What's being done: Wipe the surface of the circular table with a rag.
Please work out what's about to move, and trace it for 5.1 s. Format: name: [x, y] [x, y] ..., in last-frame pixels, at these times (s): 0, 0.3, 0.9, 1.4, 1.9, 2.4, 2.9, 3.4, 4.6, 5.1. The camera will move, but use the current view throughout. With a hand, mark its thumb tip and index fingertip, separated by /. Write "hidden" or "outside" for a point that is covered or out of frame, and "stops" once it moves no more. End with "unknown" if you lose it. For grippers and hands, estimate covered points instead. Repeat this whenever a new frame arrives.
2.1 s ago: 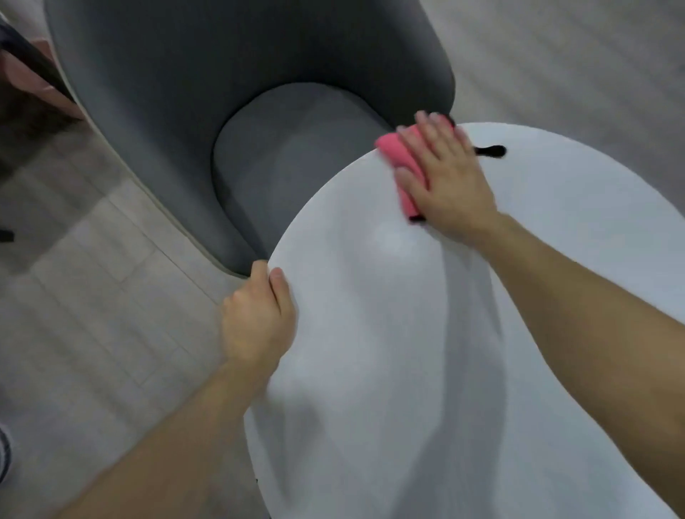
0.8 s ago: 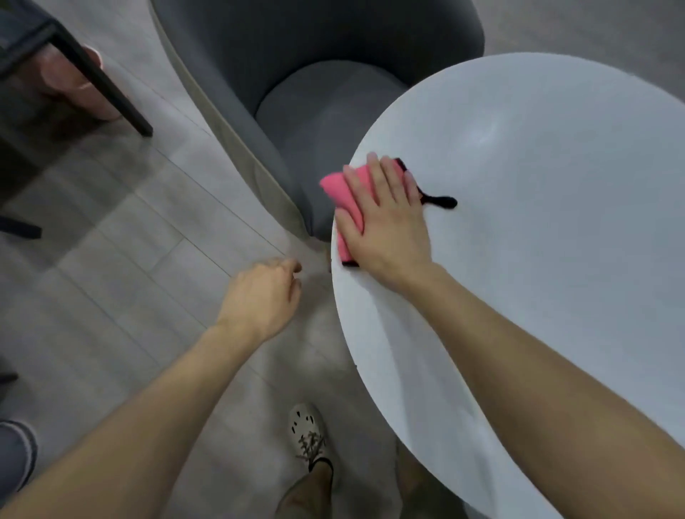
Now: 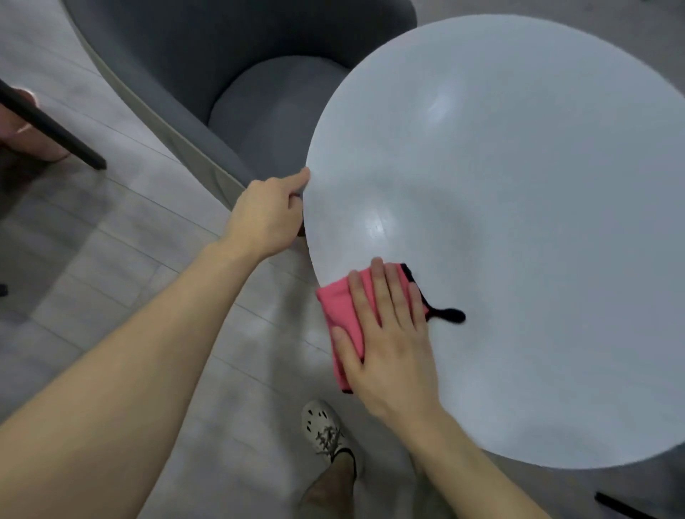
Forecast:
pink rag with black trim: [369, 319] [351, 164] [350, 220] [603, 381] [631, 386] [616, 355] [679, 343] [635, 300] outside [653, 159]
left hand: [283, 196]/[312, 181] [294, 199]/[312, 176] [308, 209]/[301, 180] [392, 321]/[381, 299] [460, 357]/[381, 310] [466, 379]/[379, 312] [529, 287]/[514, 208] [529, 284]/[515, 206] [532, 195]/[537, 110] [525, 193]/[536, 107]
right hand: [340, 324]/[360, 270] [326, 154]/[352, 119] [326, 216]/[348, 177] [573, 365]/[605, 325] [613, 378]/[618, 332] [607, 352]/[606, 311] [649, 328]/[677, 293] [623, 294]/[636, 259] outside [639, 144]/[655, 121]

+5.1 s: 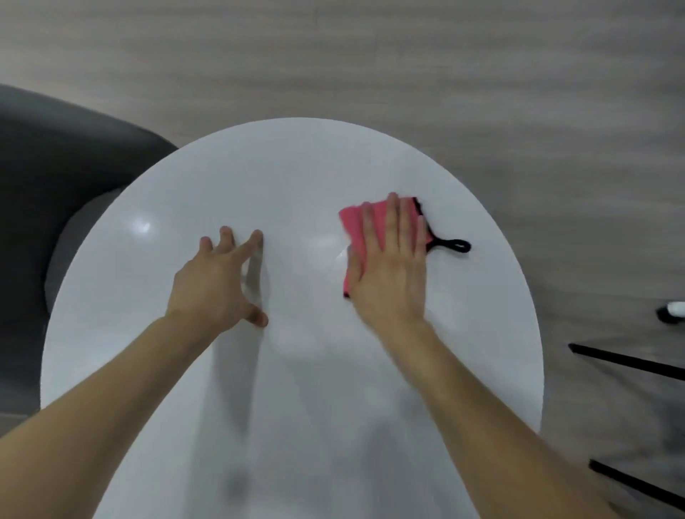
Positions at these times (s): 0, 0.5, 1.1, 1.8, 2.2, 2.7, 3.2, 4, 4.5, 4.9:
pink rag with black trim: [383, 242] [288, 254] [282, 198] [144, 216] [180, 192] [109, 228] [173, 177] [300, 150] [496, 337] [459, 227]
left hand: [274, 326]/[259, 226] [265, 320]/[253, 248] [151, 228]/[126, 197] [66, 254]/[105, 239] [86, 266]/[85, 249] [87, 267]/[83, 249] [91, 237]/[103, 229] [256, 226]/[256, 216] [403, 264]/[405, 250] [384, 339]/[388, 320]
right hand: [358, 237]/[374, 198] [266, 262]/[260, 223] [267, 204]/[251, 180] [120, 230]/[120, 189] [149, 196]/[165, 158] [85, 241]/[82, 205] [147, 186]/[153, 151] [282, 154]/[282, 123] [470, 331]/[490, 291] [440, 234]/[446, 196]

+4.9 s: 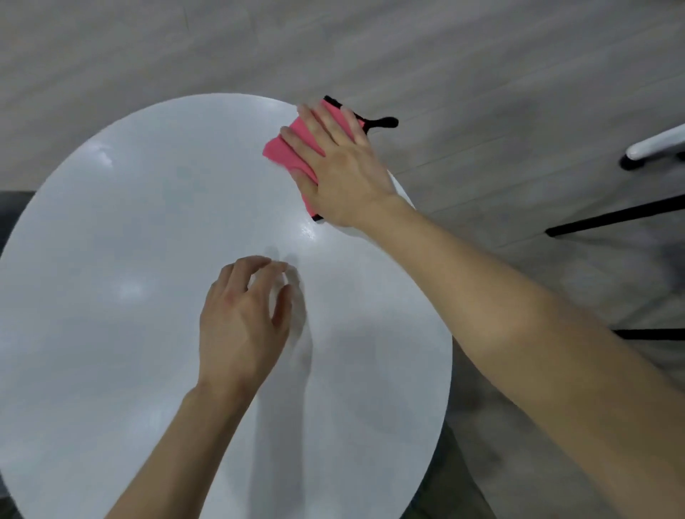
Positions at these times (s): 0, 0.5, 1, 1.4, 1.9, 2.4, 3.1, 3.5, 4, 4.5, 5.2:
pink rag with black trim: [316, 152] [386, 437] [357, 343] [266, 475] outside [85, 467] [48, 400] [94, 518] outside outside outside
left hand: [279, 289]/[278, 270] [292, 359]/[293, 336] outside/[178, 504] outside outside outside outside outside/[7, 492] [3, 494]/[41, 474] [19, 455]/[60, 449] [48, 470]/[84, 485]
right hand: [294, 167]/[292, 128] [358, 443]/[368, 394] [311, 354]/[331, 300] [249, 497]/[232, 445] outside [79, 494]/[48, 465] [30, 435]/[22, 390] outside/[72, 502] outside outside outside

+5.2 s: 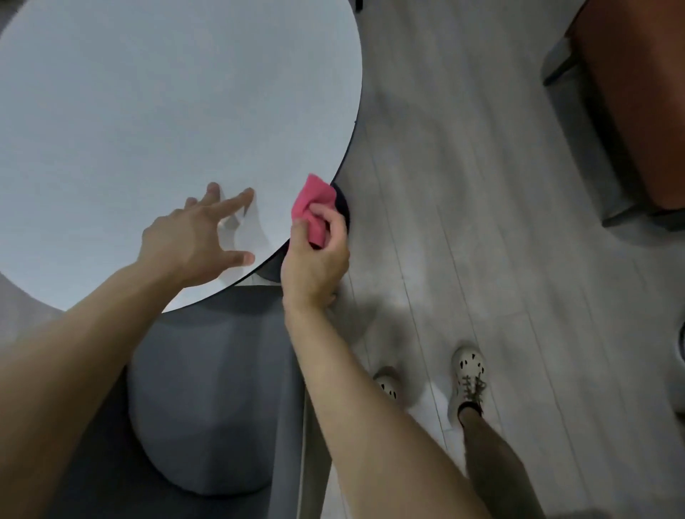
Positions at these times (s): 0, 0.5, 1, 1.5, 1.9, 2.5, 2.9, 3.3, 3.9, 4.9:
pink rag with black trim: [314, 209] [314, 198] [296, 227] [316, 195] [339, 133] [350, 106] [348, 54] outside outside outside
left hand: [256, 252]/[254, 183] [256, 252]/[256, 182] [259, 253]/[255, 179] [260, 251]/[257, 177] [263, 241]/[259, 182] [304, 110]/[290, 23] [307, 106]/[294, 15] [297, 52]/[282, 21] [253, 17]/outside [244, 31]/outside
right hand: [301, 217]/[306, 210] [319, 202]/[331, 182] [291, 228]/[306, 204] [308, 196]/[323, 171] [335, 131]/[346, 106] [345, 108]/[350, 84] [348, 52]/[346, 30] outside outside outside

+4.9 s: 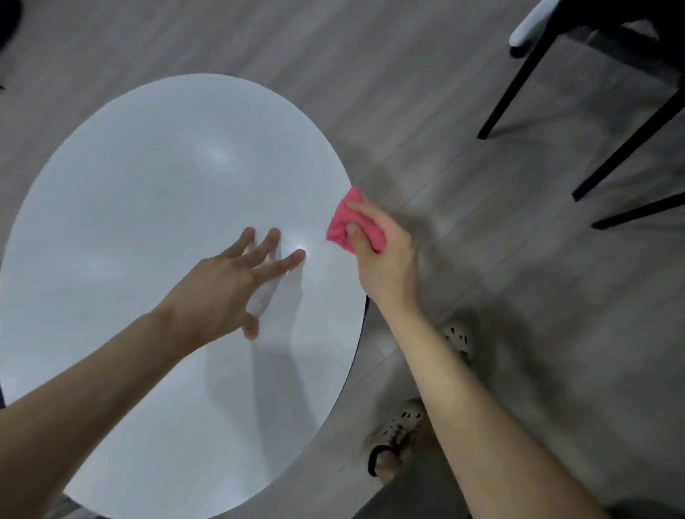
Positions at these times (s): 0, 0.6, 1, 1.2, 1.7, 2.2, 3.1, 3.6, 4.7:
pink rag with black trim: [354, 223] [360, 243] [321, 149] [341, 177] [312, 132] [272, 99] [163, 82] [94, 124] [63, 142]
left hand: [257, 328]/[305, 242] [286, 154]/[268, 141] [281, 164]/[266, 144] [280, 166]/[265, 147] [285, 170]/[261, 152] [197, 115]/[191, 119] [149, 126]/[123, 137] [154, 128]/[127, 139] [58, 210]/[49, 232]
right hand: [353, 227]/[347, 202] [357, 246]/[363, 209] [320, 147]/[316, 119] [338, 178]/[331, 148] [306, 132]/[296, 107] [270, 101]/[250, 77] [161, 84]/[134, 77] [92, 124]/[68, 130] [67, 145]/[37, 157]

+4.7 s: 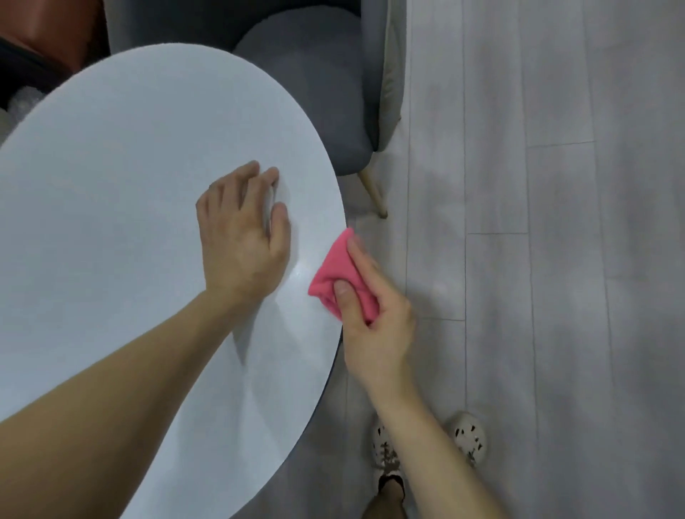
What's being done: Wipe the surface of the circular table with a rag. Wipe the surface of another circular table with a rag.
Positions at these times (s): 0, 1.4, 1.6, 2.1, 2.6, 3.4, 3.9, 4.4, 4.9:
pink rag with black trim: [344, 278] [213, 61] [260, 71] [182, 50] [131, 63] [285, 104] [419, 310] hidden hidden
left hand: [278, 205]/[270, 174] [187, 120]/[178, 104] [189, 120]/[174, 99] [187, 121]/[181, 104] [186, 109]/[180, 99] [190, 115]/[184, 98] [313, 255]/[321, 228] unknown
right hand: [339, 279]/[348, 227] [212, 55]/[191, 28] [257, 77]/[238, 45] [177, 51]/[155, 33] [133, 62]/[107, 55] [284, 107]/[268, 73] [434, 320]/[400, 298] unknown

